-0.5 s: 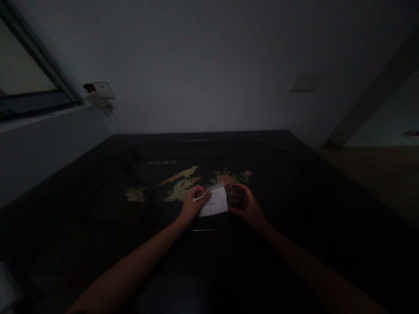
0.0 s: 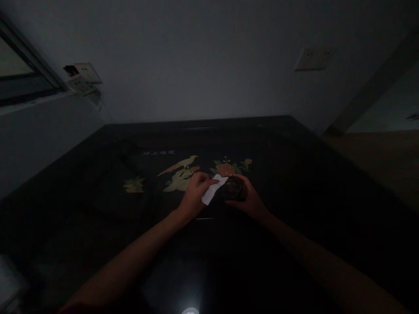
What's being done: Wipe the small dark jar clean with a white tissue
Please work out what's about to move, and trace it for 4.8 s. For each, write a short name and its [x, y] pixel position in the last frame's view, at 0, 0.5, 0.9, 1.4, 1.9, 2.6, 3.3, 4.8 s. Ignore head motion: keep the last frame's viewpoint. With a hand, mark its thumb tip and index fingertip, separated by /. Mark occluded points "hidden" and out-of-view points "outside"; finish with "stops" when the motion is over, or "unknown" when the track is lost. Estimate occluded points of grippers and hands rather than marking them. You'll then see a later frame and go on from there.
white tissue: [213, 189] [225, 201] [224, 205] [212, 175] [224, 202] [226, 206] [222, 206] [226, 197]
left hand: [212, 191]/[217, 181] [217, 204]/[232, 195] [218, 206]/[237, 194] [207, 177]/[214, 176] [219, 209]/[230, 201] [218, 215]/[232, 199] [215, 210]/[227, 206] [222, 202]/[225, 201]
right hand: [226, 203]/[232, 176] [226, 203]/[231, 176] [225, 207]/[229, 179] [224, 208]/[228, 180] [225, 209]/[226, 179] [226, 212]/[226, 181] [229, 214]/[226, 181] [238, 174]/[220, 178]

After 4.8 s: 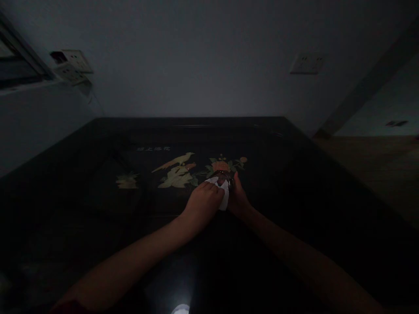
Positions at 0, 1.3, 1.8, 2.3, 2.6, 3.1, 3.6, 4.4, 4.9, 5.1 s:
white tissue: [222, 192] [222, 198] [227, 201] [223, 202] [219, 200] [226, 201] [223, 200] [224, 203] [223, 201] [219, 201]
left hand: [217, 197]/[220, 197] [218, 199]/[223, 192] [221, 210]/[232, 197] [215, 207]/[228, 196] [216, 200]/[223, 192] [221, 211]/[233, 199] [217, 203]/[225, 197] [213, 206]/[229, 196] [212, 206]/[226, 200] [211, 212]/[225, 197]

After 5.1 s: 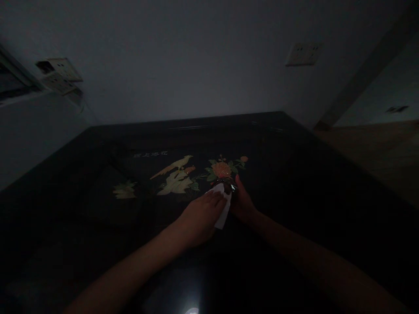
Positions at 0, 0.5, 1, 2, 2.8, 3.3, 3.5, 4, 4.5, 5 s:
left hand: [214, 219]/[228, 201] [221, 207]/[228, 201] [221, 215]/[235, 196] [218, 213]/[227, 202] [220, 214]/[231, 202] [218, 206]/[225, 196] [221, 208]/[226, 200] [222, 214]/[238, 204] [222, 214]/[230, 202] [221, 211]/[228, 199]

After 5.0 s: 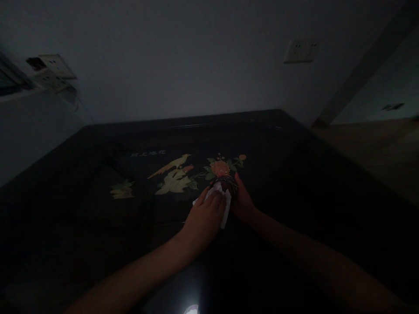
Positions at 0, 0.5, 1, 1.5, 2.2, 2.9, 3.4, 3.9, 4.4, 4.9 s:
left hand: [219, 209]/[227, 198] [219, 216]/[235, 202] [221, 217]/[237, 200] [223, 215]/[233, 198] [217, 215]/[229, 198] [218, 209]/[227, 200] [214, 211]/[228, 198] [223, 215]/[235, 202] [213, 203]/[223, 197] [213, 214]/[229, 203]

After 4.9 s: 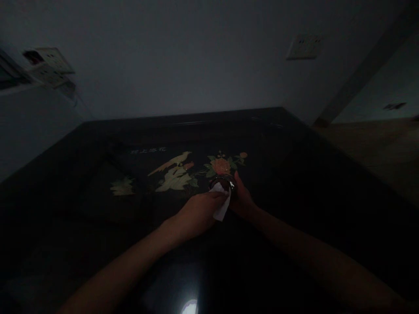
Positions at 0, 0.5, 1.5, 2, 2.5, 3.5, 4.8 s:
white tissue: [221, 201] [224, 200] [218, 196] [208, 189] [221, 194] [221, 207] [228, 207]
left hand: [213, 211]/[230, 201] [225, 207]/[230, 206] [212, 199]/[221, 196] [213, 193]/[215, 194] [221, 199]/[226, 197] [216, 207]/[225, 198] [222, 211]/[230, 202]
right hand: [233, 171]/[219, 173] [233, 171]/[219, 173] [233, 169]/[219, 173] [219, 191]/[216, 173] [232, 175]/[218, 175] [231, 173]/[212, 178] [233, 171]/[213, 180]

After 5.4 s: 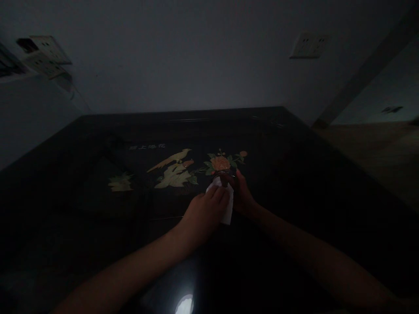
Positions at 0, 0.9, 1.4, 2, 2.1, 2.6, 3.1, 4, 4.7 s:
left hand: [219, 205]/[228, 194] [219, 211]/[233, 194] [217, 201]/[225, 192] [224, 211]/[239, 197] [227, 207]/[238, 198] [219, 213]/[233, 196] [215, 202]/[225, 195] [224, 213]/[235, 197] [214, 201]/[224, 195]

